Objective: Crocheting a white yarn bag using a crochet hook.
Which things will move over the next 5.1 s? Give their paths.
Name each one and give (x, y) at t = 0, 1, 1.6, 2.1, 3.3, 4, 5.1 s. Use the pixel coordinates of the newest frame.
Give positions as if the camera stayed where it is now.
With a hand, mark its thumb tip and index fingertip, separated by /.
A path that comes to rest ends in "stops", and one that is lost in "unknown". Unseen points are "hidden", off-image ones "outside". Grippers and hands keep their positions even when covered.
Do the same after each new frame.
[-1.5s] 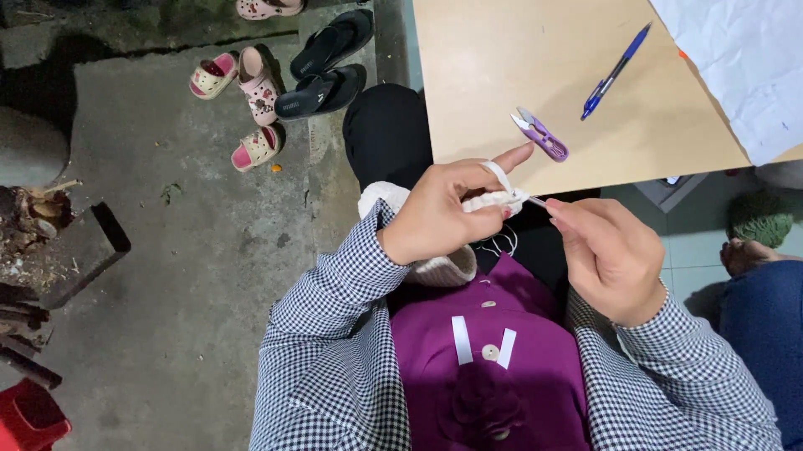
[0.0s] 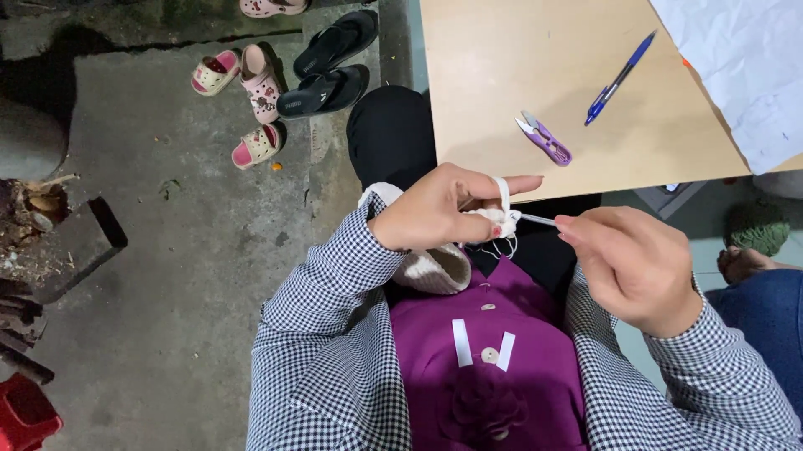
white crocheted bag: (437, 266) (438, 268) (428, 230) (463, 233) (460, 239) (458, 244) (475, 216)
crochet hook with pink handle: (547, 222) (546, 211) (400, 207) (502, 216) (518, 173) (529, 179) (500, 188)
left hand: (494, 233)/(509, 226) (508, 224)/(523, 214) (399, 235)/(387, 156) (472, 246)/(478, 178) (487, 178)/(480, 110) (481, 193)/(475, 102) (505, 208)/(455, 140)
right hand: (577, 237)/(565, 219) (557, 225)/(537, 188) (456, 218)/(415, 197) (532, 238)/(506, 211) (529, 181)/(515, 139) (564, 189)/(512, 169) (503, 209)/(505, 186)

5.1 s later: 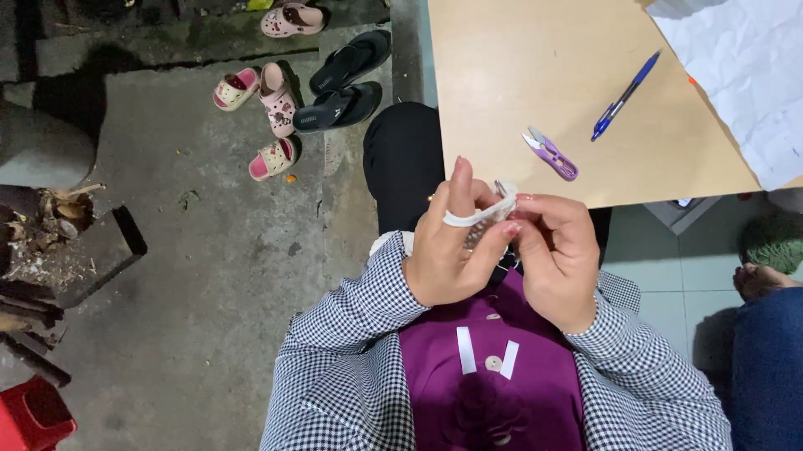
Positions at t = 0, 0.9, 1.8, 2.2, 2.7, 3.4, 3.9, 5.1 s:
white crocheted bag: (483, 232) (481, 254) (489, 255) (492, 252) (497, 250) (497, 251) (498, 256) (504, 249)
crochet hook with pink handle: (508, 204) (517, 221) (521, 215) (525, 218) (533, 221) (565, 229) (560, 238) (533, 217)
left hand: (513, 224)/(465, 159) (487, 206)/(489, 155) (489, 175)/(521, 159) (489, 163)/(523, 156) (474, 161)/(511, 158) (522, 174)/(546, 179) (534, 189)/(564, 195) (512, 229)/(528, 164)
right hand: (512, 224)/(514, 203) (529, 216)/(528, 194) (528, 214)/(527, 207) (532, 216)/(530, 208) (538, 218)/(532, 208) (583, 241)/(591, 232) (570, 252)/(546, 214) (593, 236)/(543, 205)

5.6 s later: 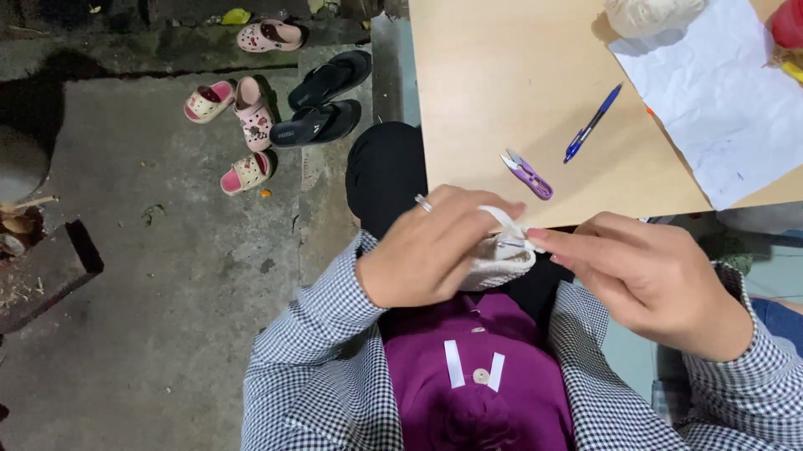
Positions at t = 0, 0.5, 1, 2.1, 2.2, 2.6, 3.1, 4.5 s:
white crocheted bag: (499, 263) (513, 230) (507, 254) (482, 277) (485, 277) (504, 261) (460, 253) (480, 236)
crochet hook with pink handle: (524, 246) (543, 210) (554, 229) (565, 268) (572, 267) (554, 241) (483, 271) (551, 252)
left hand: (477, 246)/(510, 217) (529, 220)/(521, 156) (522, 230)/(523, 172) (506, 261)/(534, 225) (516, 264)/(539, 224) (512, 254)/(537, 205) (453, 280)/(459, 225) (484, 235)/(474, 196)
right hand: (580, 269)/(534, 232) (548, 219)/(559, 195) (566, 240)/(561, 233) (584, 285)/(577, 270) (587, 280)/(581, 266) (566, 260)/(555, 235) (516, 280)/(496, 265) (552, 260)/(516, 229)

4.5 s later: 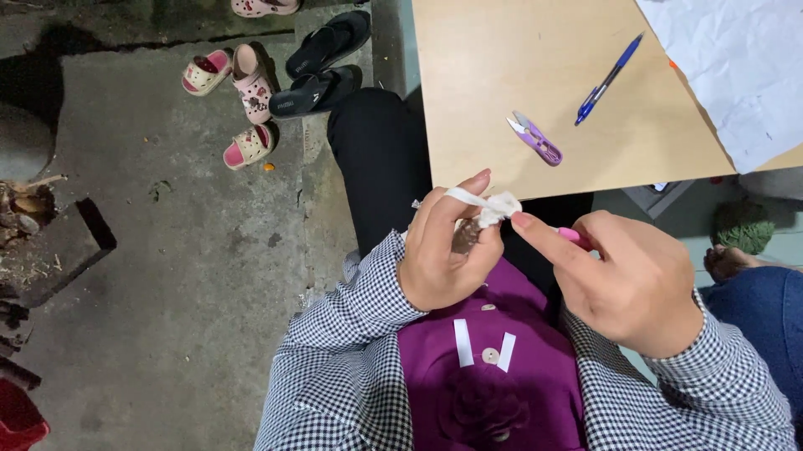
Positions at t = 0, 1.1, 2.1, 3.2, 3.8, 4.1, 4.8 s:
white crocheted bag: (487, 219) (517, 245) (483, 230) (497, 238) (503, 238) (511, 224) (526, 246)
crochet hook with pink handle: (565, 234) (600, 257) (518, 221) (526, 212) (562, 226) (584, 234) (573, 225)
left hand: (492, 217)/(479, 176) (525, 251)/(543, 199) (503, 221)/(497, 167) (487, 221)/(486, 136) (487, 221)/(499, 140) (497, 221)/(517, 157) (521, 235)/(558, 193)
right hand: (565, 242)/(525, 211) (586, 255)/(560, 235) (516, 231)/(510, 213) (528, 227)/(507, 199) (568, 225)/(515, 199) (597, 240)/(554, 208) (593, 243)/(562, 210)

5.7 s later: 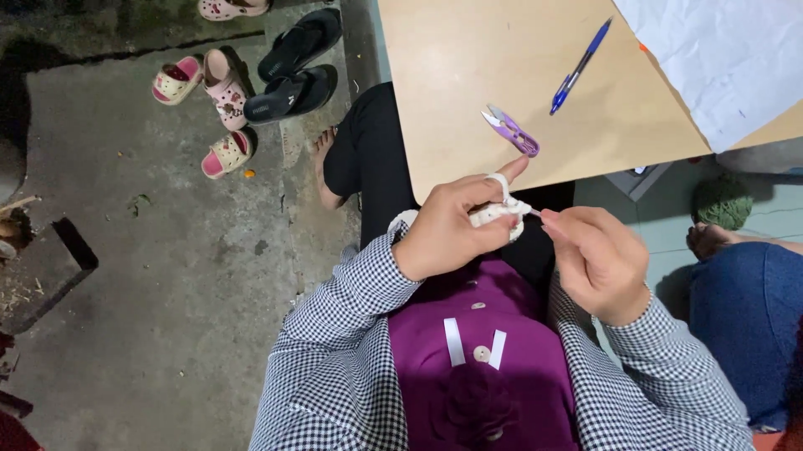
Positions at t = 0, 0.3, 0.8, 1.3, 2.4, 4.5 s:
white crocheted bag: (492, 219) (493, 226) (487, 235) (474, 253) (469, 240) hidden
crochet hook with pink handle: (540, 214) (547, 225) (555, 245) (513, 233) (515, 261) hidden
left hand: (516, 223)/(508, 213) (509, 240)/(499, 237) (498, 255)/(514, 243) (474, 248)/(498, 195) (411, 242)/(430, 234) (403, 217)/(412, 210)
right hand: (555, 221)/(544, 213) (575, 246)/(563, 225) (589, 270)/(569, 246) (526, 253)/(499, 223) (575, 238)/(557, 222) unknown

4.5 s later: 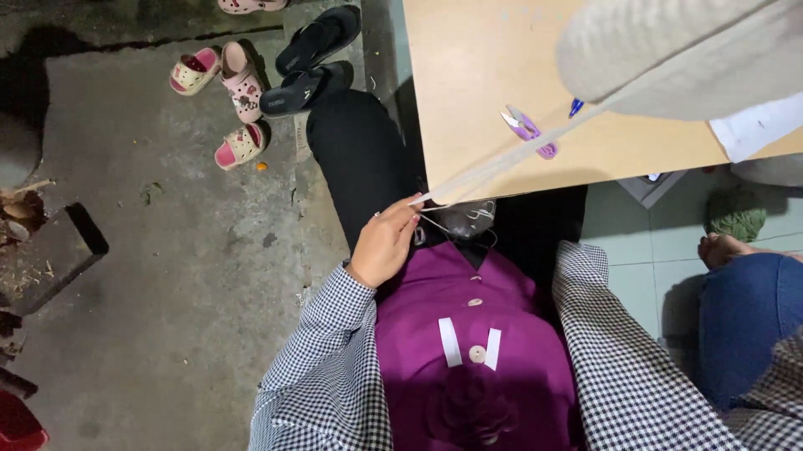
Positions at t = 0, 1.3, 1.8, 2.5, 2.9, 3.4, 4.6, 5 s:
white crocheted bag: hidden hidden hidden (380, 308) (402, 213) (386, 180) (542, 206) (650, 312)
crochet hook with pink handle: hidden hidden hidden (578, 172) (446, 193) (394, 249) (762, 253) (765, 271)
left hand: (416, 218)/(424, 211) (434, 239)/(423, 239) (634, 314)/(690, 258) (269, 240)/(259, 205) (244, 228)/(244, 210) (416, 249)/(389, 206) (704, 266)/(686, 249) (709, 281)/(700, 267)

